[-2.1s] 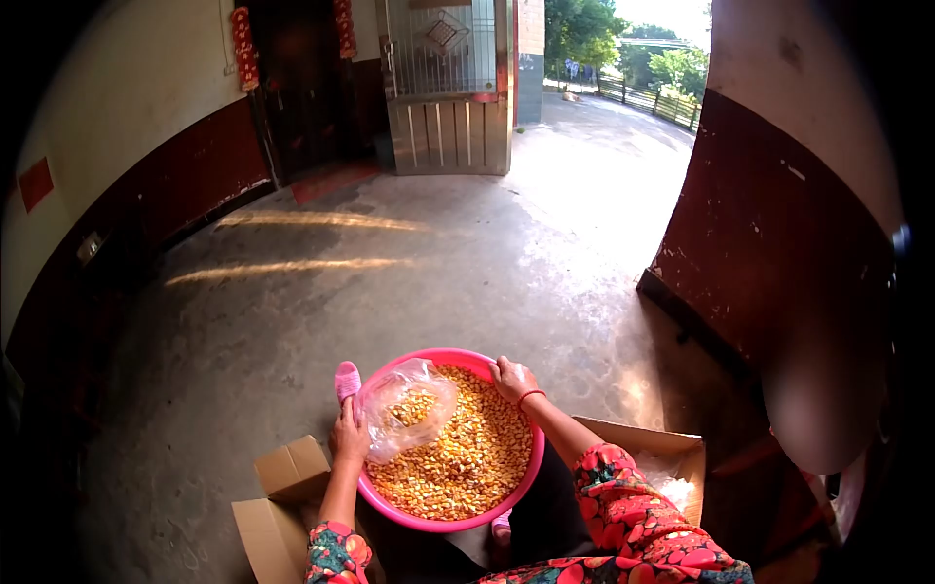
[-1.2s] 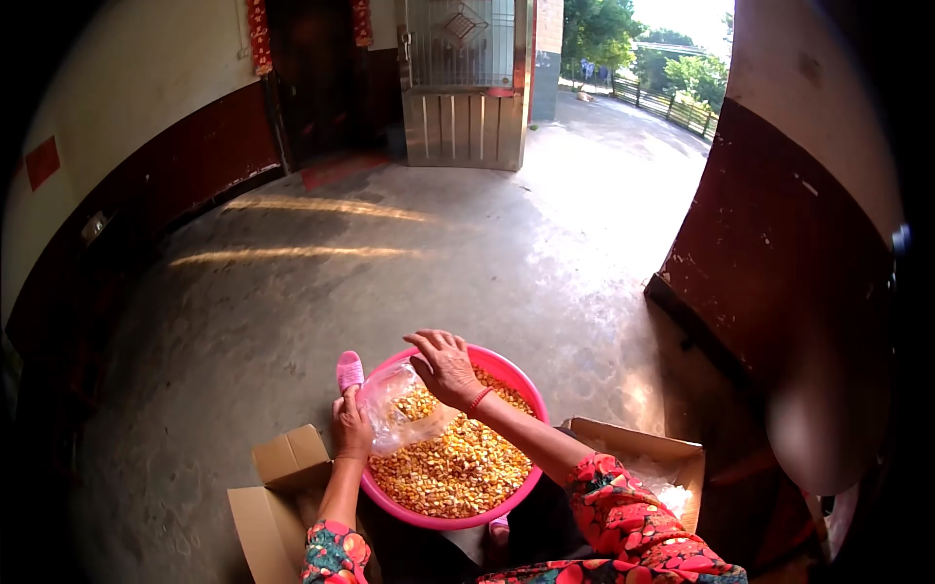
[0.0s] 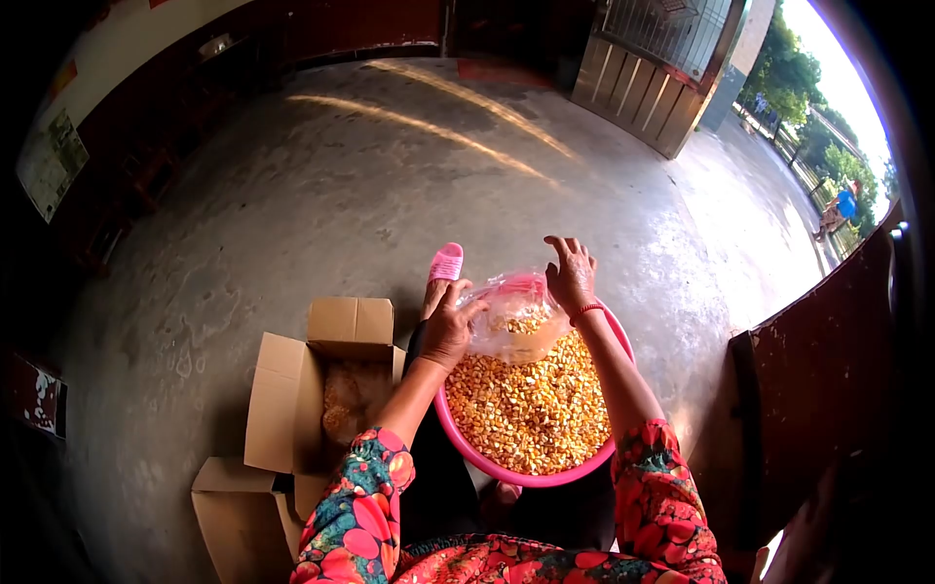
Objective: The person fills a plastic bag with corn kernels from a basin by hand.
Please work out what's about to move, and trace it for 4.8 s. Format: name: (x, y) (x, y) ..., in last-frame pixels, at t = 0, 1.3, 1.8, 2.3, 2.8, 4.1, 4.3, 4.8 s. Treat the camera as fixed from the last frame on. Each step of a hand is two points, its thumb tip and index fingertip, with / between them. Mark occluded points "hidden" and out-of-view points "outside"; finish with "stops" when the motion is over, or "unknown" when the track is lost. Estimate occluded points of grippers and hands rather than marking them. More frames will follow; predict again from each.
left hand: (465, 311)/(482, 295) (484, 323)/(466, 292) (482, 331)/(470, 284) (483, 310)/(472, 288) (468, 318)/(464, 290) (497, 324)/(489, 298) (491, 330)/(486, 289) (488, 335)/(496, 283)
right hand: (557, 262)/(549, 245) (560, 302)/(551, 273) (555, 298)/(553, 275) (502, 329)/(498, 318) (526, 322)/(528, 322) (555, 290)/(543, 266) (556, 288)/(547, 268) (548, 299)/(549, 272)

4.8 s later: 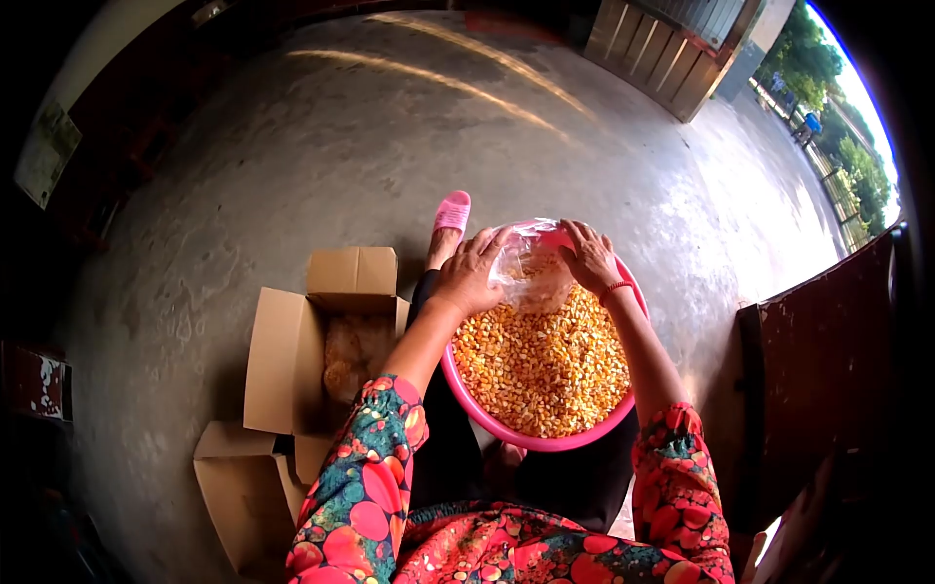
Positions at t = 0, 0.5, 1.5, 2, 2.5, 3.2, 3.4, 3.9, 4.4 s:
right hand: (562, 250)/(563, 222) (581, 231)/(580, 219) (552, 321)/(546, 309) (533, 365)/(528, 350) (541, 340)/(546, 338) (564, 226)/(554, 227) (561, 231)/(549, 235) (583, 307)/(583, 300) (559, 336)/(562, 333)

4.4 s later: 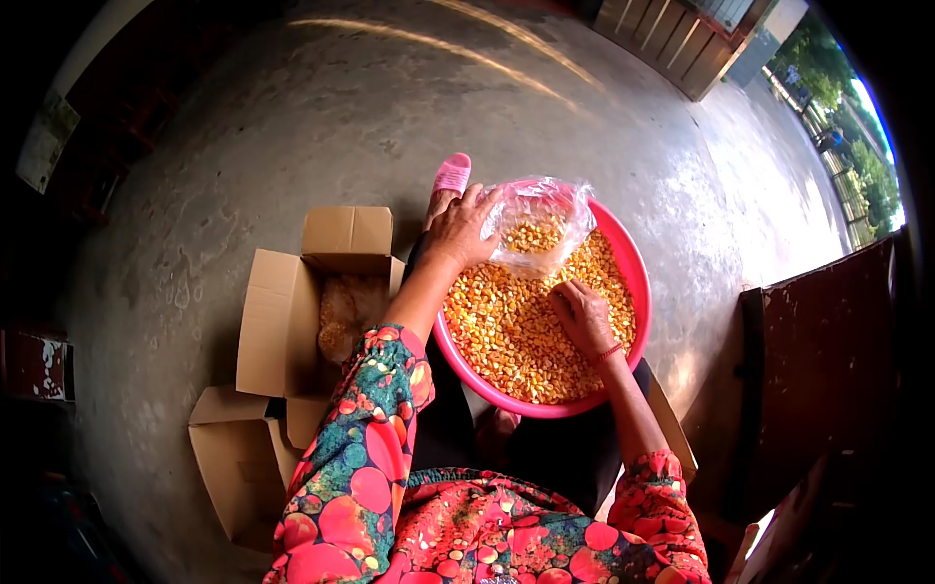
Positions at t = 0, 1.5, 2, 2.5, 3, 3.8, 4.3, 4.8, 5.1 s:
right hand: (556, 299)/(558, 296) (572, 190)/(560, 190) (570, 215)/(560, 221) (570, 245)/(563, 247) (538, 322)/(544, 322) (572, 211)/(567, 235) (564, 183)/(552, 194) (516, 323)/(511, 310) (523, 326)/(530, 321)

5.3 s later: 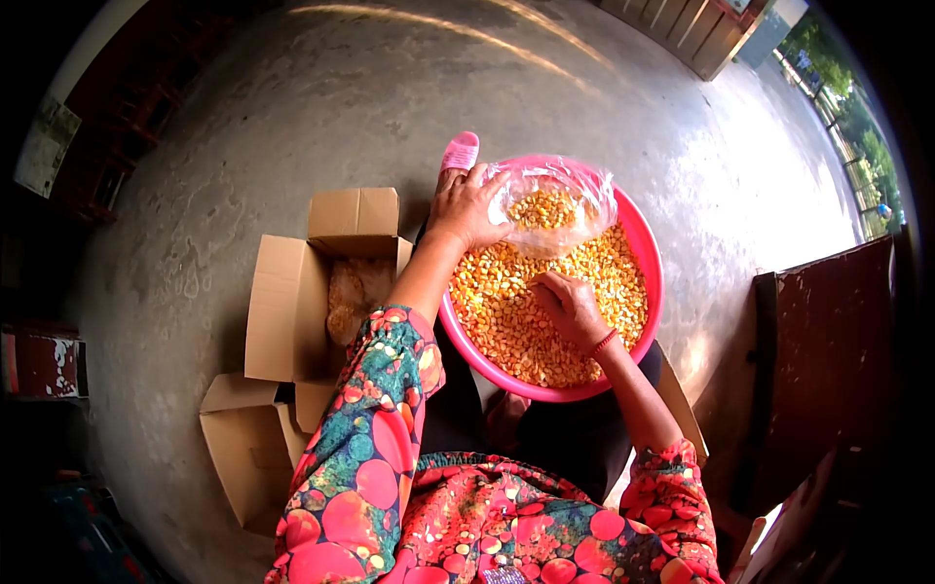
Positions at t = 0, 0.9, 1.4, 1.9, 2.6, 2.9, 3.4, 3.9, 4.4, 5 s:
left hand: (507, 225)/(506, 172) (510, 229)/(508, 173) (509, 229)/(510, 171) (507, 229)/(510, 170) (508, 224)/(511, 165) (505, 209)/(498, 151) (502, 221)/(505, 158) stops
right hand: (539, 294)/(540, 291) (579, 212)/(567, 221) (586, 155)/(578, 173) (606, 191)/(601, 217) (547, 285)/(557, 286) (551, 282)/(561, 285) (624, 242)/(613, 246) (592, 174)/(581, 178) (536, 217)/(536, 212) (530, 269)/(525, 261)

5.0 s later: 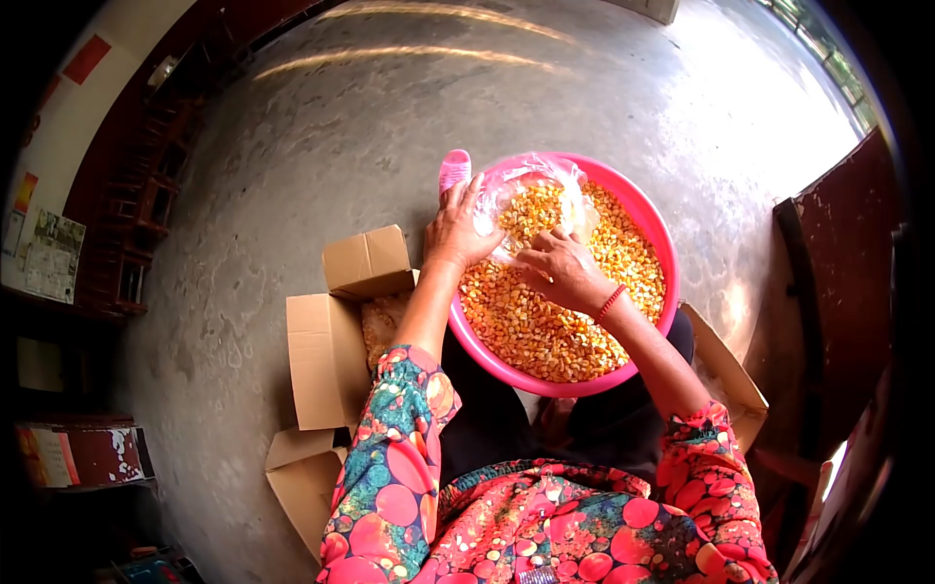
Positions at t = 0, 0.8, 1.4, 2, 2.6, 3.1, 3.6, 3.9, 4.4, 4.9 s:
right hand: (530, 272)/(525, 265) (571, 301)/(570, 290) (622, 240)/(613, 242) (584, 204)/(578, 215) (538, 174)/(524, 177) (615, 209)/(615, 206) (593, 233)/(602, 240) (606, 219)/(608, 231) (613, 213)/(613, 232) (561, 167)/(563, 194)

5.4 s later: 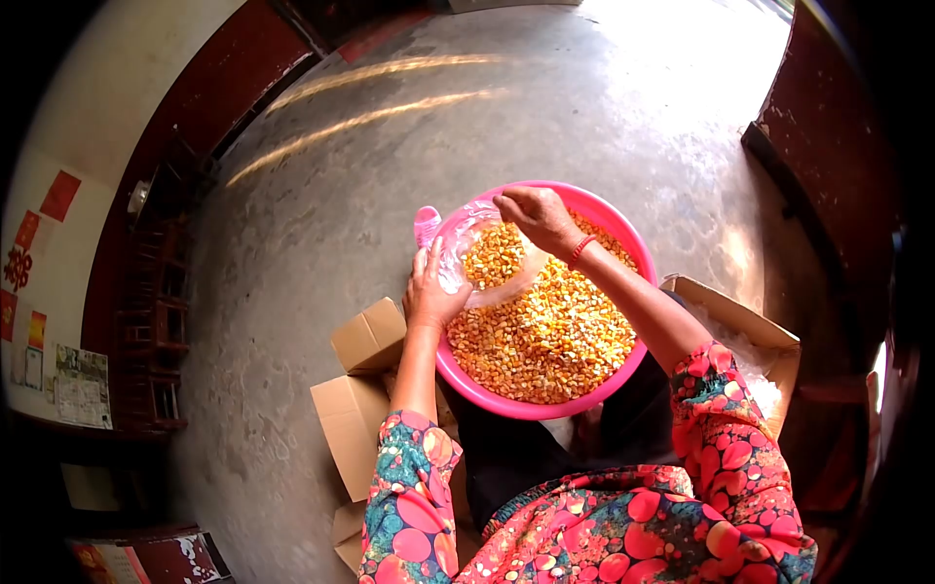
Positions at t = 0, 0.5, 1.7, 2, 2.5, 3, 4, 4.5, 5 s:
left hand: (465, 285)/(437, 238) (465, 283)/(436, 235) (528, 320)/(517, 338) (550, 324)/(535, 330) (521, 306)/(530, 322) (487, 255)/(493, 267) (570, 327)/(559, 329) (550, 311)/(540, 340) (510, 284)/(510, 314)
right hand: (498, 199)/(504, 207) (573, 196)/(586, 196) (577, 200)/(586, 197) stops

